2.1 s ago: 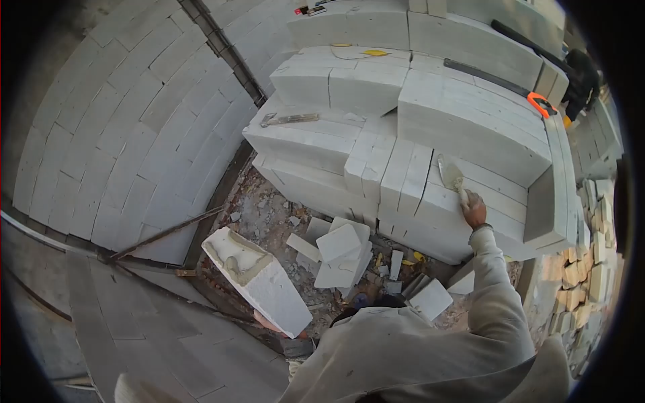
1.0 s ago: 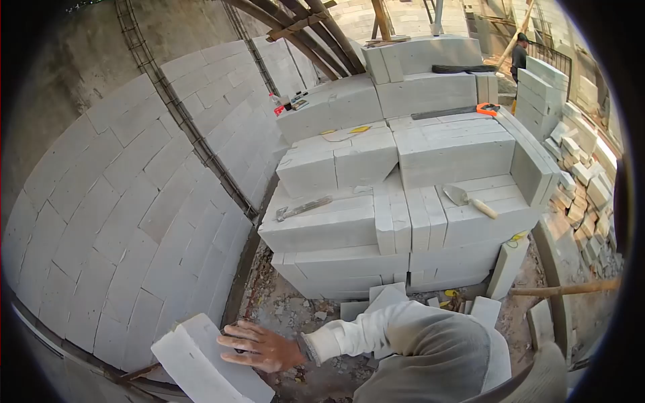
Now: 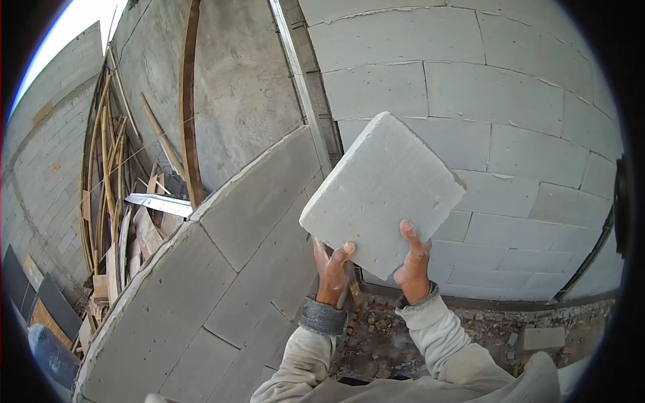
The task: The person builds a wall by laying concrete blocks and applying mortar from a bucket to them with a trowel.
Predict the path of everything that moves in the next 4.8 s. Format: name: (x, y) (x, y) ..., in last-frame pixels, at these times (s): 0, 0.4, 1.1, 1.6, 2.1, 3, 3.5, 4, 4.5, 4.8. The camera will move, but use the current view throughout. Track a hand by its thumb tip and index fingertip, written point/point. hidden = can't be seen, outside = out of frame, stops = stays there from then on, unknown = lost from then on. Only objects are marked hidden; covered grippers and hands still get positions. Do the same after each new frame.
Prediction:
short cut concrete block: (383, 195) (342, 64) (255, 70) (254, 83) (256, 88) (278, 104) (281, 105) (274, 108) (287, 104) (287, 105)
left hand: (347, 248)/(325, 220) (267, 205)/(245, 189) (262, 71)/(251, 40) (259, 75)/(245, 55) (261, 76)/(242, 63) (283, 88)/(262, 86) (286, 89)/(267, 87) (278, 84)/(257, 85) (289, 118)/(251, 119) (280, 119)/(255, 119)
right hand: (404, 226)/(412, 208) (347, 86)/(373, 65) (259, 66)/(241, 40) (269, 66)/(265, 45) (299, 130)/(296, 117) (336, 146)/(331, 139) (334, 148)/(329, 142) (328, 148)/(323, 141) (314, 113)/(318, 106) (313, 109)/(316, 103)

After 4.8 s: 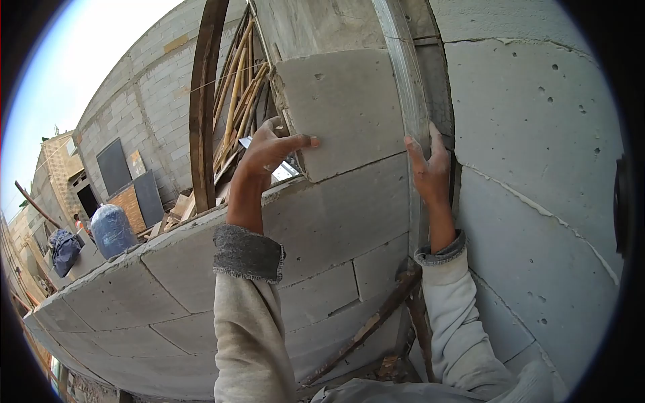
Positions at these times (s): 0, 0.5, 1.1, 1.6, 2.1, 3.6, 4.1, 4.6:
short cut concrete block: (341, 114) (337, 116) (337, 112) (339, 112) (340, 112) (87, 180) hidden hidden
left hand: (313, 144)/(287, 126) (312, 148)/(297, 128) (309, 150)/(286, 129) (312, 147)/(294, 134) (311, 151)/(286, 131) outside outside unknown
right hand: (407, 137)/(430, 124) (408, 84)/(424, 65) (308, 27)/(357, 44) (311, 34)/(356, 39) (314, 36)/(355, 38) (110, 379)/(112, 368) outside outside

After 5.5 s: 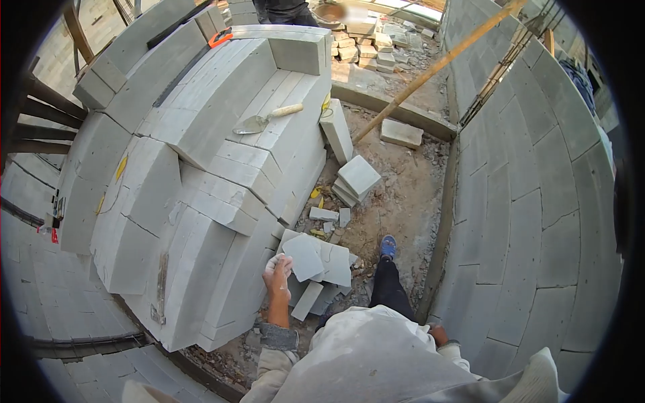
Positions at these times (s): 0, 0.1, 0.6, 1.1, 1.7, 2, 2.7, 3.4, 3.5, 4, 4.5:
trowel with pale wooden handle: (266, 119) (266, 119) (266, 119) (266, 119) (266, 119) (266, 119) (309, 76) (405, 19) (402, 16) (380, 32) (368, 22)
mortar-crusted bucket: (329, 14) (329, 14) (329, 14) (329, 14) (329, 14) (329, 14) (329, 14) outside outside (384, 7) (392, 28)
left hand: (282, 259)/(283, 257) (290, 249)/(290, 249) (318, 196)/(316, 201) (342, 76)/(344, 83) (319, 52)/(315, 48) (328, 53)/(329, 49) (361, 110)/(363, 114) (371, 43)/(367, 45) (373, 36)/(367, 36) (367, 32)/(356, 26) (375, 43)/(360, 35)
right hand: (423, 330)/(425, 326) (429, 310)/(431, 307) (424, 94)/(422, 91) (360, 27)/(355, 21) (297, 26)/(292, 21) (307, 21)/(298, 11) (340, 68)/(331, 65) (419, 26)/(416, 23) (414, 24)/(411, 20) (405, 37)/(396, 31) (386, 9)/(377, 9)

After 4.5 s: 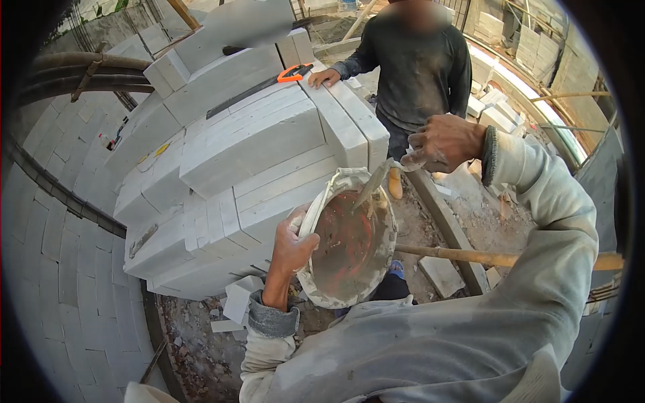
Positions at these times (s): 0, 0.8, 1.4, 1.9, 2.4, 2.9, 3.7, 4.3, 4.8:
trowel with pale wooden handle: (381, 176) (304, 208) (250, 221) (243, 208) (247, 186) (255, 172) (258, 244) (291, 238) (258, 250)
mortar-crusted bucket: (348, 238) (275, 260) (243, 259) (240, 251) (235, 234) (241, 217) (286, 235) (241, 242) (238, 245)
left hand: (315, 237)/(321, 206) (267, 274)/(253, 243) (220, 290)/(203, 260) (210, 285)/(195, 257) (208, 278)/(195, 255) (208, 272)/(193, 249) (230, 304)/(211, 295) (220, 291)/(208, 286) (225, 288)/(215, 284)
right hand: (428, 166)/(406, 162) (332, 247)/(324, 229) (287, 254)/(285, 244) (284, 248)/(281, 244) (290, 230)/(273, 205) (302, 222)/(281, 197) (288, 286)/(292, 270) (307, 258)/(296, 239) (301, 260)/(289, 246)

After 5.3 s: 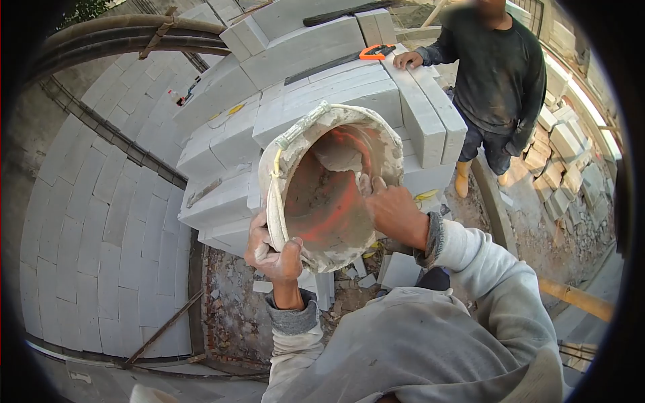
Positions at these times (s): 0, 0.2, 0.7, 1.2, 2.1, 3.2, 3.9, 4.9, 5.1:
trowel with pale wooden handle: (351, 164) (330, 202) (352, 207) (366, 167) (304, 201) (483, 159) (462, 150) (465, 161) (467, 161)
mortar-crusted bucket: (332, 187) (330, 181) (341, 181) (348, 181) (301, 179) (354, 246) (390, 241) stops
left hand: (292, 239)/(283, 234) (296, 234)/(287, 227) (314, 235)/(304, 231) (324, 233)/(313, 235) (282, 260)/(252, 239) (328, 276)/(317, 271) (370, 262)/(361, 256) stops
right hand: (375, 220)/(371, 206) (356, 234)/(361, 233) (366, 234)/(373, 230) (378, 211)/(382, 204) (335, 205)/(308, 216) (493, 174)/(491, 162) (460, 146)/(461, 138) (473, 160)/(470, 149) (478, 161)/(474, 150)

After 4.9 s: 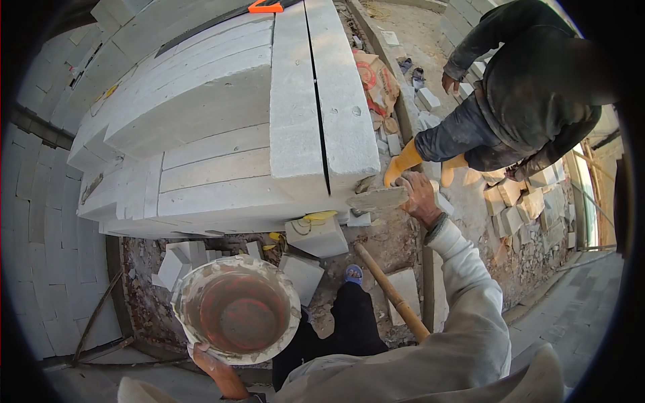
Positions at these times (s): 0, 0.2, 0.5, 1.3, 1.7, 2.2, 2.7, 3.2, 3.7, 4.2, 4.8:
trowel with pale wooden handle: (385, 196) (391, 193) (387, 199) (398, 188) (413, 177) (419, 182) (409, 182) (435, 221) (199, 327) (100, 336) (114, 330)
mortar-crusted bucket: (237, 309) (236, 311) (237, 313) (227, 316) (222, 321) (221, 319) (222, 317) (209, 318) (156, 346) (99, 350) (87, 342)
left hand: (204, 345)/(199, 331) (204, 349)/(199, 334) (204, 349)/(201, 335) (199, 358)/(192, 344) (194, 359)/(191, 344) (197, 359)/(192, 344) (193, 357)/(188, 341) (183, 358)/(174, 338) (145, 372)/(134, 361) (96, 378)/(87, 368) (75, 358)/(66, 348)
right hand: (400, 196)/(399, 180) (411, 195)/(408, 179) (402, 189)/(400, 177) (421, 177)/(419, 168) (433, 171)/(429, 160) (438, 176)/(439, 165) (428, 168)/(422, 155) (434, 245)/(432, 224) (244, 361)/(246, 351) (133, 370)/(136, 359) (142, 357)/(143, 351)

